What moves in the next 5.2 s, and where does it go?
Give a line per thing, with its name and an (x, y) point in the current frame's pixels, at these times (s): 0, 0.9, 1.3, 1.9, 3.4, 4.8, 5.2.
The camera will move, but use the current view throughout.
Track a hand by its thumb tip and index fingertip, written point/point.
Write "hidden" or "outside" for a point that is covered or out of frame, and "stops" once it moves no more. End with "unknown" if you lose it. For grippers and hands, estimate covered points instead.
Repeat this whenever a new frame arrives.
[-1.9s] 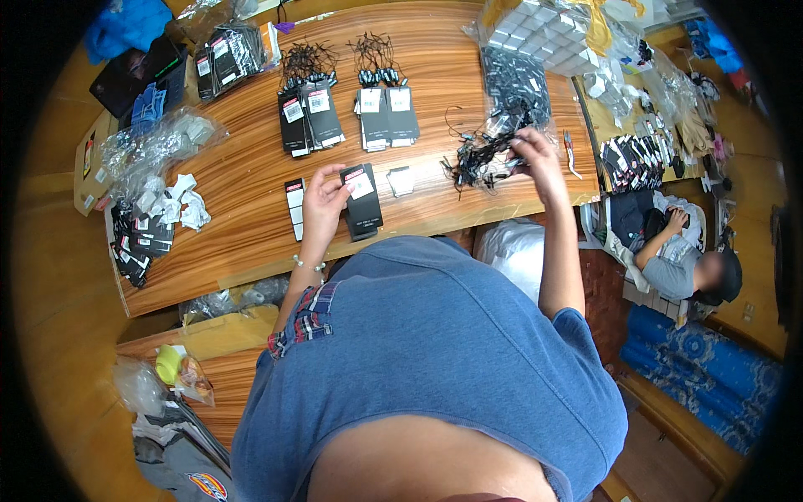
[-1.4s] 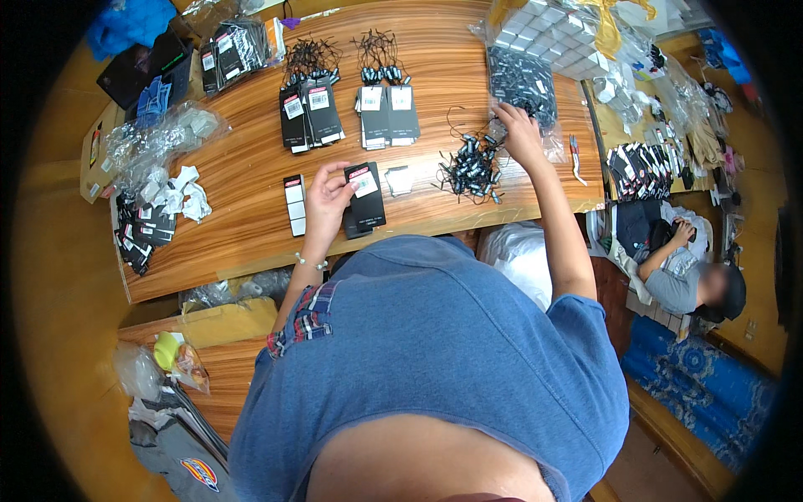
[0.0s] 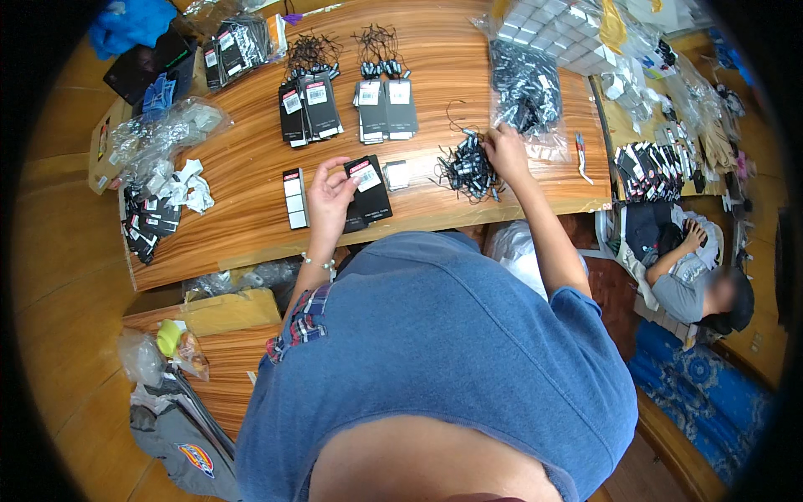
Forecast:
black hang tag with barcode label: (368, 188) (354, 194) (358, 194) (363, 197) (406, 205) (402, 213) (418, 217)
single black string fastener: hidden hidden hidden hidden (478, 143) (461, 143) hidden
left hand: (359, 178)/(348, 161) (344, 183)/(334, 165) (348, 183)/(337, 165) (353, 189)/(342, 171) (399, 191)/(404, 172) (407, 196)/(416, 178) (425, 204)/(438, 191)
right hand: (487, 142)/(491, 138) (542, 124)/(539, 125) (563, 119)/(560, 121) (499, 127)/(499, 112) (489, 137)/(480, 128) (476, 124)/(474, 108) (517, 144)/(517, 135)

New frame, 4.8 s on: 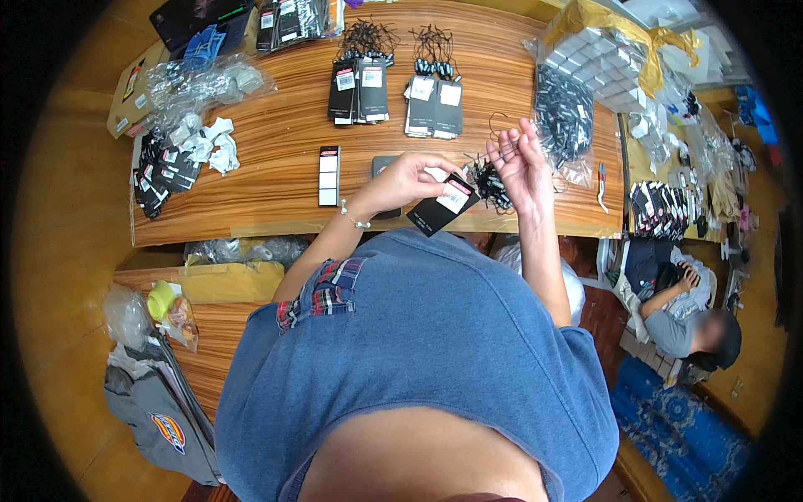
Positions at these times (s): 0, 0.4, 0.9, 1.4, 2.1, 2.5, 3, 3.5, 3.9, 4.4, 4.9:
black hang tag with barcode label: (443, 205) (457, 212) (487, 252) (486, 229) (427, 136) (409, 134) (417, 142) (427, 130) (433, 130) (400, 106) hidden
left hand: (451, 190)/(461, 175) (465, 200)/(478, 191) (498, 245)/(512, 243) (497, 219)/(516, 213) (430, 129)/(430, 104) (409, 125)/(408, 103) (421, 134)/(418, 112) (424, 137)/(429, 122) (421, 137)/(434, 124) (419, 149)/(428, 145) (350, 150)/(337, 114)
right hand: (523, 135)/(521, 121) (558, 160)/(558, 152) (588, 254)/(586, 248) (581, 224)/(580, 219) (451, 133)/(456, 128) (427, 124)/(431, 121) (435, 125)/(440, 121) (438, 127)/(446, 122) (443, 127)/(444, 116) (434, 129)/(434, 129) (489, 97)/(487, 94)

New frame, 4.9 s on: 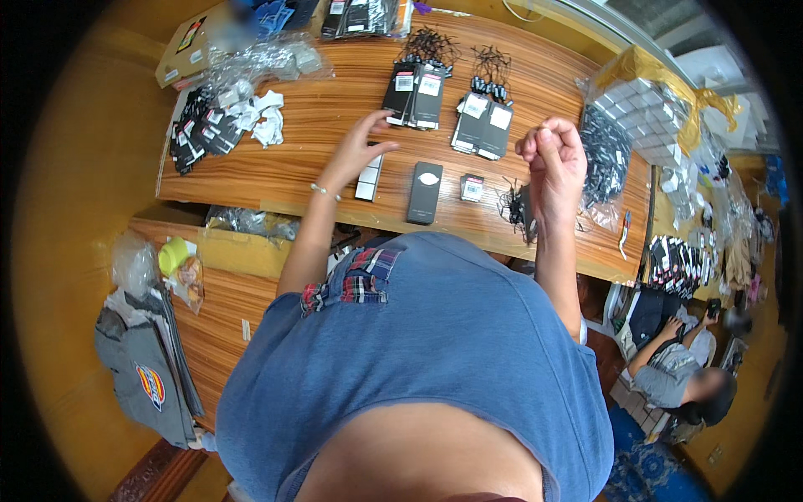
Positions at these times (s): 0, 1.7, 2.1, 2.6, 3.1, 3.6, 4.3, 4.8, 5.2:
black hang tag with barcode label: hidden hidden hidden (509, 179) (495, 144) (492, 151) (485, 167) (480, 176) (487, 169)
single black string fastener: hidden hidden (508, 158) (527, 134) (520, 139) (504, 139) (503, 143) (505, 153) (528, 126)
narrow white-paneled tag: (369, 176) (436, 121) (450, 127) (472, 170) hidden hidden hidden hidden hidden
left hand: (398, 151)/(391, 114) (478, 170)/(492, 165) (476, 177)/(485, 174) (490, 156)/(487, 151) (490, 142)/(488, 128) (482, 137)/(493, 131) (482, 140)/(495, 137) (494, 148)/(499, 142) (493, 147)/(496, 131)
right hand: (545, 130)/(544, 127) (501, 159)/(496, 156) (531, 134)/(524, 136) (580, 116)/(574, 115) (535, 131)/(532, 118) (515, 139)/(522, 133) (511, 141)/(519, 133) (511, 149)/(507, 142) (529, 133)/(520, 128)

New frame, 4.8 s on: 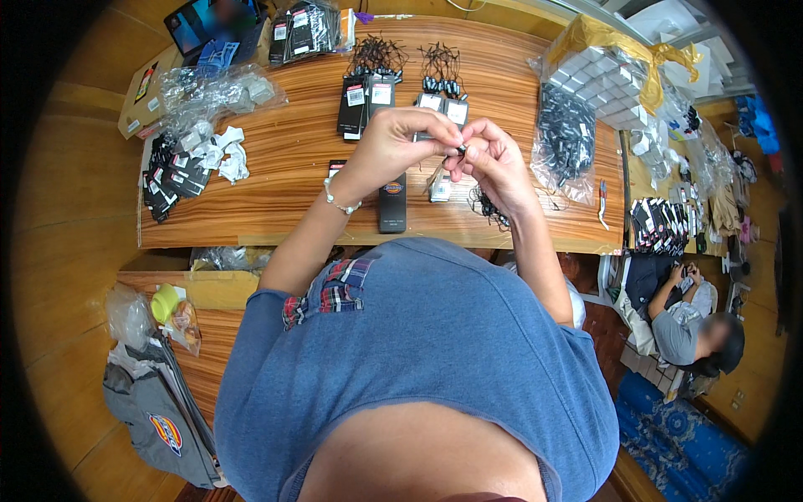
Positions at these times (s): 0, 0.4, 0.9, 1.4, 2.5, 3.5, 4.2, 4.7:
black hang tag with barcode label: (439, 178) (446, 169) (448, 180) (449, 148) (451, 128) (454, 132) hidden hidden
single black string fastener: (460, 151) (481, 119) (487, 120) (483, 97) (448, 85) hidden hidden hidden
stack of strung black hang tags: (429, 103) (429, 103) (429, 103) (429, 103) (429, 103) (428, 118) (432, 125) (432, 127)
left hand: (449, 148)/(452, 142) (449, 146)/(450, 130) (453, 153)/(461, 142) (448, 125)/(452, 118) (455, 157)/(449, 133) (439, 119)/(411, 110) (437, 119)/(417, 111) (434, 117)/(428, 114)
right hand: (466, 145)/(462, 139) (482, 126)/(474, 123) (497, 115)/(492, 113) (516, 70)/(502, 73) (442, 46)/(438, 52) (448, 122)/(468, 123) (447, 120)/(461, 112) (467, 116)/(463, 115)

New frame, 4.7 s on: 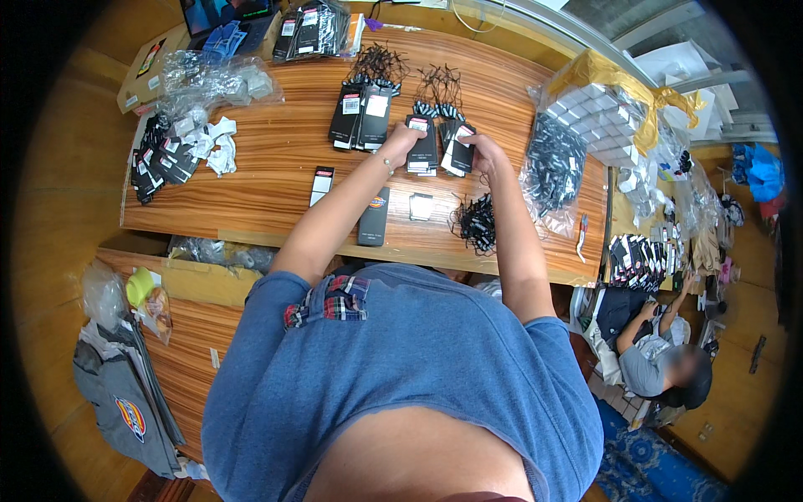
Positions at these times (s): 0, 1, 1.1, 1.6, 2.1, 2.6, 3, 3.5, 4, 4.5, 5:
stack of strung black hang tags: (458, 148) (438, 149) (436, 151) (436, 155) (443, 156) (461, 153) (476, 126) (446, 107) (484, 123) (490, 125) (513, 119)
stack of strung black hang tags: (422, 144) (432, 154) (435, 157) hidden hidden hidden hidden hidden hidden hidden hidden
left hand: (426, 135)/(420, 130) (436, 128)/(452, 133) (439, 125)/(452, 133) (448, 130)/(442, 133) (463, 138)/(447, 133) (483, 187)/(485, 110) (508, 174)/(510, 142) (481, 151)/(473, 102) (504, 184)/(518, 148) (480, 170)/(460, 177) (444, 201)/(445, 180)
right hand: (458, 137)/(454, 135) (447, 139)/(446, 133) (446, 139)/(444, 133) (451, 134)/(442, 137) (464, 127)/(455, 135) (493, 160)/(489, 156) (521, 154)/(516, 135) (516, 133)/(515, 116) (530, 146)/(527, 129) (544, 147)/(539, 132) (542, 132)/(534, 116)

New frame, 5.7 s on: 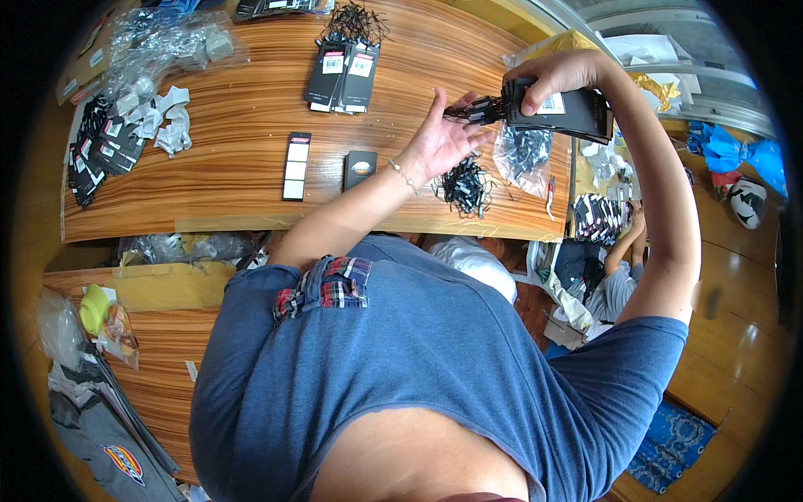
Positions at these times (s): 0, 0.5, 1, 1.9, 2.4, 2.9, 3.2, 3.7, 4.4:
stack of strung black hang tags: (558, 109) (521, 133) (412, 103) (378, 90) (371, 90) (372, 90) (373, 88) (384, 82) (384, 82)
left hand: (436, 89)/(479, 100) (435, 40)/(452, 45) (419, 6)/(426, 14) (400, 10)/(403, 18) (398, 11)/(401, 22) (399, 10)/(396, 13) (396, 5)/(391, 7) outside (303, 152)/(296, 133)
right hand: (530, 115)/(515, 100) (499, 121)/(480, 106) (413, 78)/(406, 72) (372, 69)/(391, 67) (373, 67)/(387, 64) (373, 72)/(378, 65) (383, 71)/(389, 66) (392, 70)/(403, 65) (422, 154)/(420, 140)

